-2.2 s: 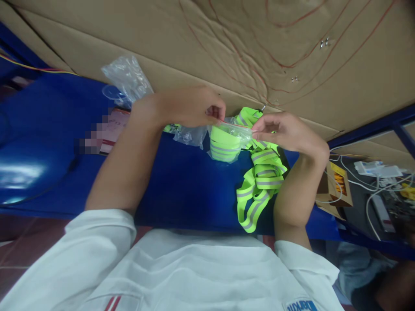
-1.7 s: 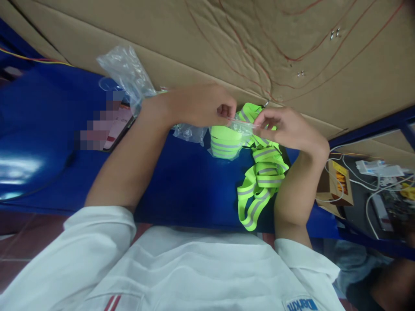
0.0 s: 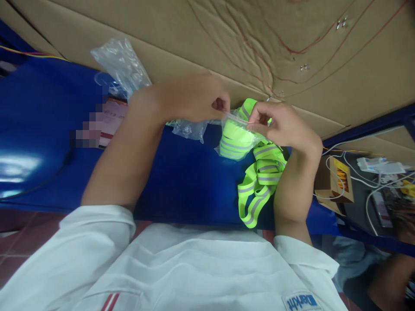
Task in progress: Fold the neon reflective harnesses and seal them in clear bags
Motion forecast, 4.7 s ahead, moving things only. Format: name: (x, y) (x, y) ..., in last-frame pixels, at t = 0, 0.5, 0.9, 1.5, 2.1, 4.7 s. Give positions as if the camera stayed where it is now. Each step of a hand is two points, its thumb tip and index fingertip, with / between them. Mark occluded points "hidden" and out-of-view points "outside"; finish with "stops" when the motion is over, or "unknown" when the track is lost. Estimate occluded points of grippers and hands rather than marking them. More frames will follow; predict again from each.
clear bag with folded neon harness: (236, 138) (238, 140) (239, 139) (232, 131) (230, 130) hidden
neon reflective harness with black buckle: (255, 123) (255, 123) (255, 123) (255, 123) (255, 123) (248, 151)
left hand: (227, 114)/(227, 119) (236, 118)/(239, 121) (237, 116)/(237, 119) (231, 100)/(231, 102) unknown
right hand: (243, 127)/(252, 129) (238, 126)/(246, 128) (242, 126)/(250, 128) (251, 121)/(252, 120) (267, 129)/(268, 109) (286, 100)/(285, 72)

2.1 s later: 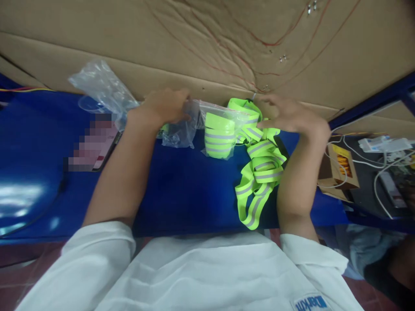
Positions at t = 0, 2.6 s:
neon reflective harness with black buckle: (250, 124) (237, 154)
right hand: (257, 126)/(255, 106) (265, 96)/(259, 68)

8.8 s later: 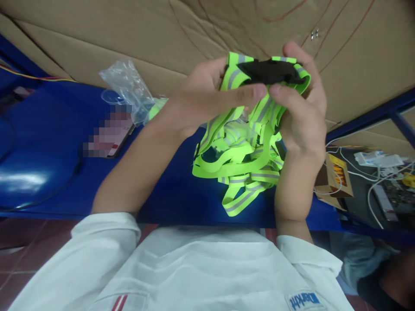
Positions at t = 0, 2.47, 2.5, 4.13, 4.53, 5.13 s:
neon reflective harness with black buckle: (248, 117) (270, 116) (269, 118) (268, 127) (265, 124) (251, 129)
left hand: (265, 90)/(261, 87) (270, 145)/(268, 144) (270, 143)/(266, 142) (270, 156)/(271, 149) (275, 155)/(279, 139) (264, 147)/(263, 142)
right hand: (272, 85)/(282, 43) (269, 65)/(254, 70) (268, 64)/(252, 69) unknown

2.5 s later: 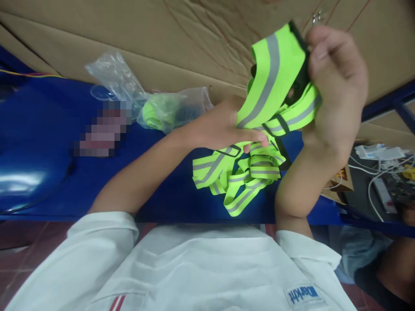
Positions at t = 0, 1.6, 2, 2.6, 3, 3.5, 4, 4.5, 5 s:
neon reflective harness with black buckle: (267, 111) (266, 121) (263, 117) (248, 124) (261, 120) (276, 113) (258, 117) (246, 122) (252, 113)
left hand: (268, 138)/(264, 137) (268, 152)/(270, 144) (273, 151)/(278, 133) (261, 142)/(261, 136) (264, 157)/(275, 148) (260, 136)/(271, 116) unknown

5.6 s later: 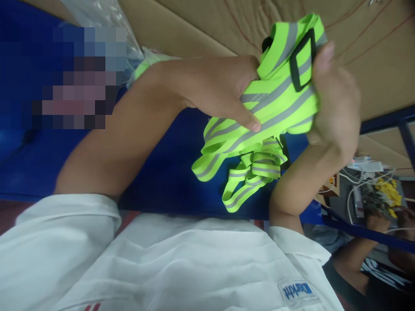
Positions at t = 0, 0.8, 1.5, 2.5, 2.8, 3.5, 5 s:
neon reflective harness with black buckle: (276, 99) (266, 111) (276, 107) (291, 83) (302, 96) (323, 58) (312, 32)
left hand: (260, 132)/(266, 121) (281, 118)/(284, 116) (266, 143)/(275, 130) (270, 133)/(271, 115) unknown
right hand: (309, 56)/(285, 74) (264, 95)/(274, 54) (299, 72)/(279, 82) (302, 61)/(293, 70) (340, 59)/(306, 77) (405, 22)/(363, 31) (367, 15)/(351, 9)

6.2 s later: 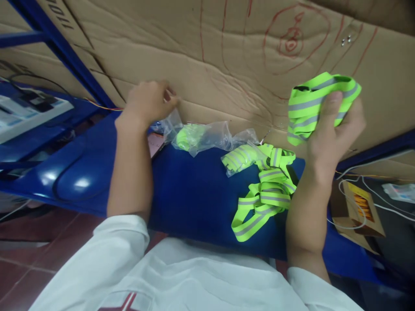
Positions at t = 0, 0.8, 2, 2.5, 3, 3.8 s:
neon reflective harness with black buckle: (318, 104) (266, 133) (254, 140) (249, 135) stops
clear plastic zip bag: (215, 136) (240, 124) (213, 120) (205, 118) (204, 119) (236, 119)
right hand: (336, 93)/(321, 91) (268, 117)/(264, 124) (256, 119)/(259, 125) (257, 118)/(256, 115) (247, 127)/(247, 120) (258, 140)/(260, 127)

